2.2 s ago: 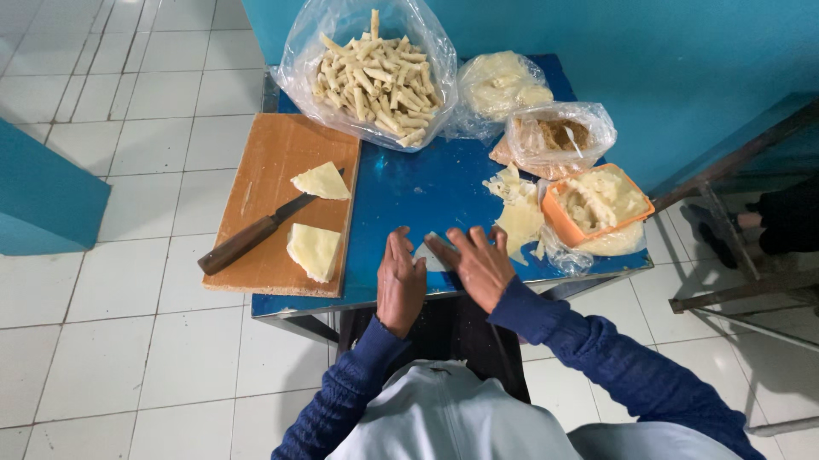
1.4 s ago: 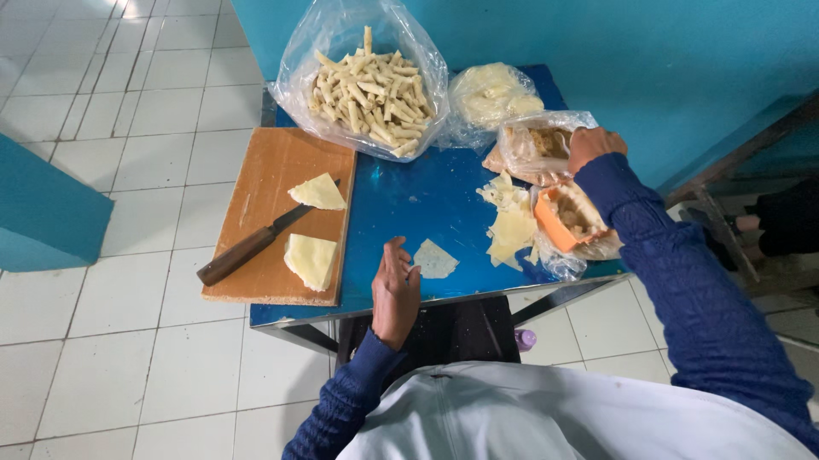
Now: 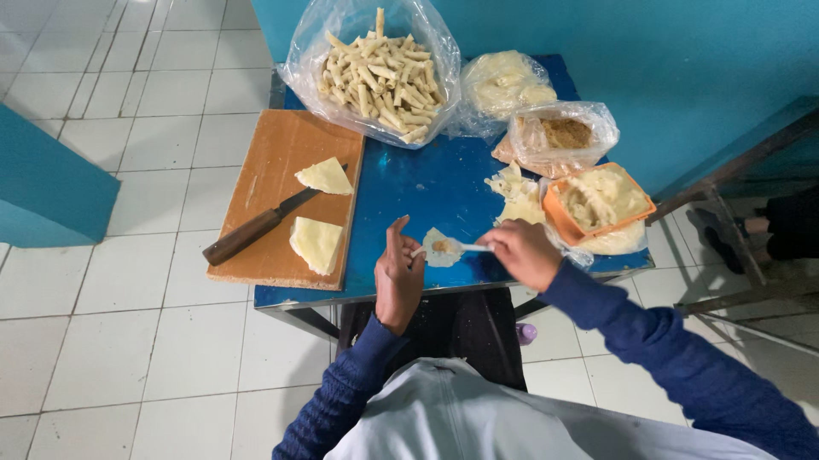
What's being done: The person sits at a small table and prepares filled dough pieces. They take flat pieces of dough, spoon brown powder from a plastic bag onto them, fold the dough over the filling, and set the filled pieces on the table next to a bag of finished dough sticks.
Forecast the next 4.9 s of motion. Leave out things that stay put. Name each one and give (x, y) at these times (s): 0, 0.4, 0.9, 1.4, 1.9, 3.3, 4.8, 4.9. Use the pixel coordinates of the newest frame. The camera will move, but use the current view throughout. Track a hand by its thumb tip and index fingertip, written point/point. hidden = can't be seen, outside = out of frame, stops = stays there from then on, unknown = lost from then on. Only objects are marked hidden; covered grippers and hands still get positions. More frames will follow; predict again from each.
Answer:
thin dough wrapper for a filled roll: (440, 248) (440, 248) (440, 248) (440, 249) (435, 252) (436, 240) (414, 102) hidden
white plastic spoon: (466, 248) (460, 255) (581, 130) (581, 139) stops
left hand: (419, 254)/(404, 217) (419, 251)/(408, 212) (423, 247)/(420, 218) (426, 255)/(430, 225) (440, 273)/(433, 235) (429, 241)/(425, 246) (320, 245)/(293, 241) (319, 241)/(295, 235)
right hand: (490, 247)/(481, 245) (499, 269)/(482, 254) (600, 149)/(605, 157) (461, 248)/(460, 244) (446, 266)/(443, 247) (445, 248)/(443, 241) (419, 119)/(430, 115) (405, 65)/(403, 41)

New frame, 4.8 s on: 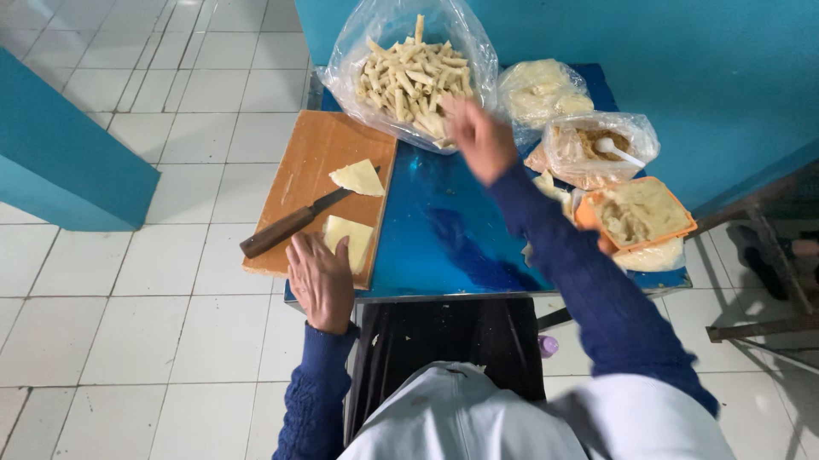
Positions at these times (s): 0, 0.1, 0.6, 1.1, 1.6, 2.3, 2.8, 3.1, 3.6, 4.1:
stack of pale yellow dough wrappers: (348, 240) (348, 240) (387, 236) (433, 260) (433, 263) (431, 255) (436, 258) (435, 262) (428, 259) (432, 251)
translucent triangular dough sheet: hidden hidden hidden hidden (446, 256) (456, 205) stops
translucent triangular dough sheet: hidden hidden hidden hidden hidden hidden (444, 247) (464, 242) (457, 210) (465, 214)
left hand: (346, 244)/(321, 239) (346, 240)/(323, 233) (374, 238)/(365, 224) (432, 257)/(428, 244) (433, 259)/(428, 246) (404, 258)/(418, 235) (421, 255)/(428, 229) (427, 259)/(431, 237) (400, 254)/(419, 234) (402, 248)/(419, 224)
right hand: (450, 125)/(462, 122) (441, 71)/(440, 48) (383, 260)/(395, 235) (454, 254)/(454, 255) (464, 255)/(461, 256) (475, 226)/(463, 196) (453, 254)/(453, 251) (480, 232)/(473, 229) (473, 223)/(463, 213) (462, 234)/(458, 222)

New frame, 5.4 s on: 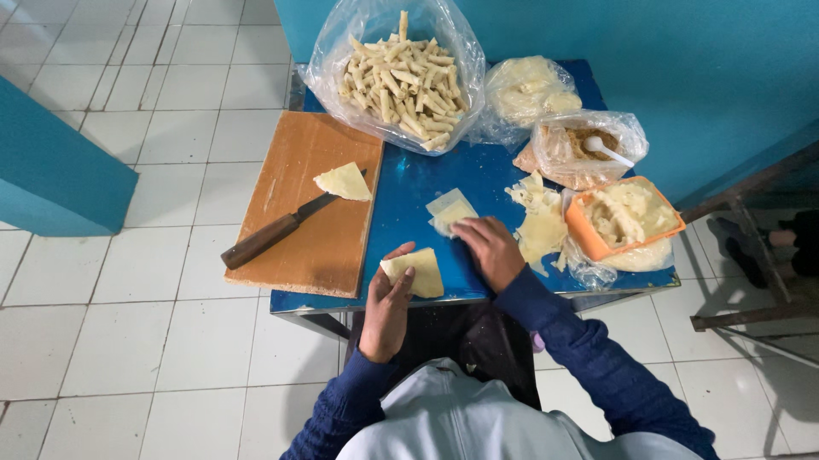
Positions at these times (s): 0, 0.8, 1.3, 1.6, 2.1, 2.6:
stack of pale yellow dough wrappers: (415, 273) (425, 262) (431, 267) (432, 266) (419, 279) (411, 278)
translucent torn dough sheet: hidden hidden (441, 264) (441, 262) (470, 251) (495, 213)
left hand: (410, 268)/(413, 246) (398, 256)/(419, 234) (440, 269)/(429, 235) (437, 272)/(428, 234) (411, 280)/(420, 246) (396, 277)/(404, 248)
right hand: (468, 237)/(457, 224) (440, 271)/(438, 259) (451, 268)/(450, 270) (456, 266)/(454, 269) (495, 245)/(482, 239) (503, 211)/(502, 207)

